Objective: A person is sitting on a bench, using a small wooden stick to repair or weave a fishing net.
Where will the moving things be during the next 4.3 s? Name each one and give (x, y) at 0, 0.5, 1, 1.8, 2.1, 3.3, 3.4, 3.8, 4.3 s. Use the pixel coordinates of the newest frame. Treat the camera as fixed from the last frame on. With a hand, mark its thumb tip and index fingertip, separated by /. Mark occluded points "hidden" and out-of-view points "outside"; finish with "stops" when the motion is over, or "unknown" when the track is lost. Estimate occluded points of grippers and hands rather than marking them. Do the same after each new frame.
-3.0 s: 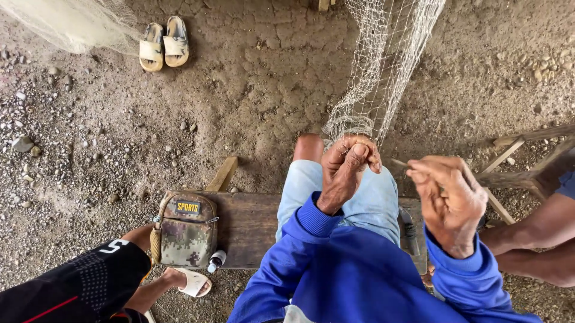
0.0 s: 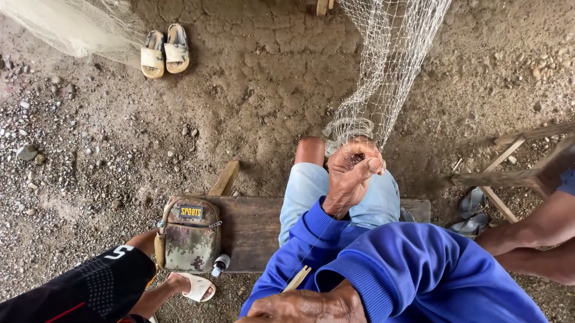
wooden netting needle: hidden hidden (286, 273) (386, 149) (401, 143) hidden hidden (365, 307) (288, 309)
white fishing net: (386, 74) (388, 75) (381, 77) (369, 72) (370, 73) (376, 77) stops
left hand: (380, 161)/(375, 154) (377, 161)/(374, 156) (375, 168)/(368, 158) (350, 154)/(355, 154) (351, 155)/(356, 153) (369, 156)/(366, 150) (370, 157)/(365, 152) (369, 161)/(367, 159) (365, 165)/(364, 162)

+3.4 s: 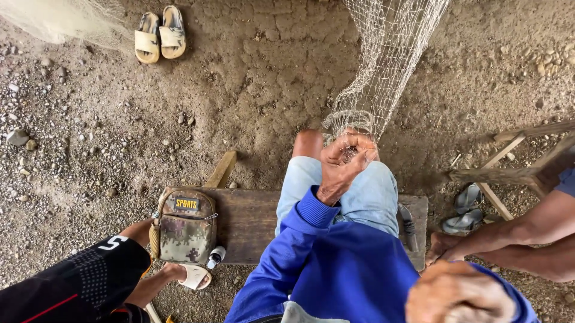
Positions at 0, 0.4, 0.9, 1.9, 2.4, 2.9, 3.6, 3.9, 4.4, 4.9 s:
wooden netting needle: hidden (364, 307) (287, 308) (403, 143) (398, 162) (435, 96) (379, 45) (410, 76) (414, 78) (413, 80)
left hand: (373, 152)/(367, 147) (372, 156)/(369, 154) (368, 161)/(366, 158) (347, 154)/(357, 154) (363, 153)/(367, 151) (360, 155)/(367, 157) (356, 154)/(361, 156) (353, 153)/(358, 154) (355, 153)/(359, 154) (355, 152)/(362, 151)
right hand: (452, 314)/(427, 313) (353, 295)/(349, 297) (302, 302)/(281, 309) (390, 146)/(384, 145) (522, 240)/(423, 189) (402, 137)/(388, 132) (363, 84)/(353, 78) (386, 129)/(370, 124) (391, 127)/(374, 121) (390, 128)/(374, 121)

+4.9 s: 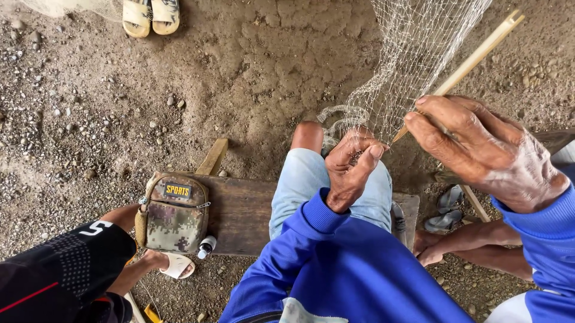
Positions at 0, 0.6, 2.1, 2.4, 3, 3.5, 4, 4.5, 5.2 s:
wooden netting needle: (459, 76) (494, 60) (501, 64) (498, 65) (469, 91) (463, 87) (438, 104) (446, 104) (422, 141)
white fishing net: (410, 66) (423, 62) (437, 62) (436, 62) (439, 63) (443, 65) (451, 67) (458, 67) (433, 64)
left hand: (378, 147)/(383, 147) (389, 135)/(397, 140) (403, 135)/(407, 138) (402, 136)/(406, 139) (400, 141)/(402, 144) (403, 146)/(408, 151) (403, 145)/(409, 147) (417, 149)/(417, 145) (408, 142)/(410, 137)
right hand: (425, 125)/(411, 117) (448, 106)/(439, 98) (461, 106)/(446, 105) (463, 106)/(445, 107) (439, 130)/(435, 115) (406, 165)/(436, 116) (397, 177)/(432, 121) (424, 169)/(458, 131) (427, 190)/(447, 161)

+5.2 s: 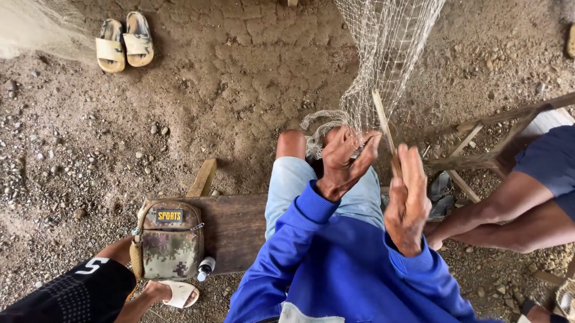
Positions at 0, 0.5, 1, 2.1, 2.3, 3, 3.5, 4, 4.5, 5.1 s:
wooden netting needle: (388, 136) (436, 205) (471, 230) hidden hidden hidden (392, 188) (389, 179) (416, 170) (383, 172)
white fishing net: (385, 66) (370, 69) (373, 69) (379, 81) (382, 81) (375, 76) (382, 65) (392, 46) (402, 41) (368, 44)
left hand: (376, 139)/(376, 134) (357, 144)/(363, 142) (360, 152)/(361, 142) (364, 161)/(365, 155) (370, 166)/(367, 160) (361, 155)/(363, 154) (368, 152)/(370, 151) (380, 126)/(383, 118) (369, 110)/(374, 100) (353, 125)/(359, 119)
right hand: (401, 181)/(413, 151) (475, 245)/(471, 237) (553, 275)/(513, 240) (354, 232)/(344, 217) (351, 219)/(343, 211) (356, 213)/(351, 214) (401, 144)/(380, 140) (391, 140)/(390, 141) (422, 130)/(419, 128) (361, 147)/(359, 133)

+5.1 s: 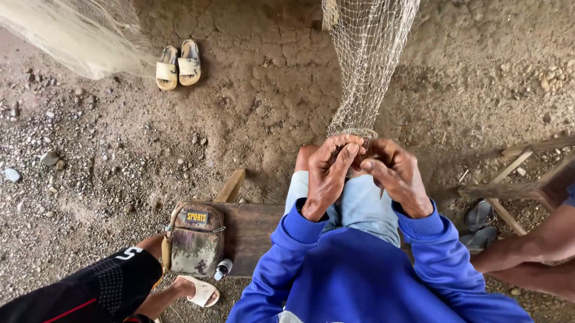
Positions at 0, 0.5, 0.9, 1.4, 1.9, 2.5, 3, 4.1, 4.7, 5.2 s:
wooden netting needle: (383, 189) hidden hidden hidden hidden (425, 232) (376, 201) (348, 198) (465, 146) (466, 161)
white fishing net: (367, 72) (349, 77) (348, 89) (347, 95) (355, 99) (355, 93) (358, 95) (376, 98) (344, 95) (334, 93)
left hand: (350, 144)/(357, 139) (342, 141)/(348, 139) (332, 155)/(336, 156) (342, 163)/(339, 159) (349, 169)/(346, 165) (327, 162)/(331, 162) (340, 166)/(343, 166) (356, 178)/(357, 173) (327, 165)/(331, 163) (314, 159)/(318, 157)
right hand: (361, 165)/(362, 152) (360, 169)/(362, 171) (344, 181)/(347, 184) (388, 205)/(382, 199) (365, 214)/(361, 205) (439, 214)/(435, 210) (369, 204)/(367, 198) (381, 167)/(379, 165) (513, 138)/(513, 128) (509, 132)/(503, 130)

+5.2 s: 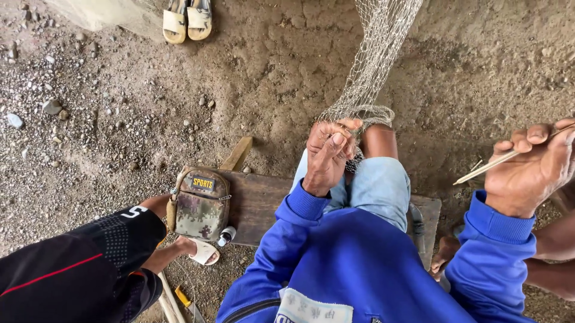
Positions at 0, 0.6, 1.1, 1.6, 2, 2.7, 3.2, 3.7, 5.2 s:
wooden netting needle: (508, 157) (521, 150) (529, 151) (531, 155) (527, 169) (438, 196) (414, 215) (459, 235) (436, 228)
white fishing net: (374, 65) (372, 57) (374, 53) (374, 53) (375, 53) (382, 58) (391, 61) (382, 59) (390, 62)
left hand: (340, 139)/(345, 137) (335, 130)/(336, 133) (336, 126)/(336, 129) (336, 123)/(337, 125) (337, 123)/(338, 125) (349, 120)/(347, 126) (366, 132)/(366, 129) (355, 127)/(360, 131) (364, 145)/(362, 143)
right hand: (569, 130)/(561, 127) outside/(568, 129) outside outside outside (442, 208)/(430, 192) (416, 222)/(402, 209) (472, 211)/(465, 212) (424, 236)/(411, 232)

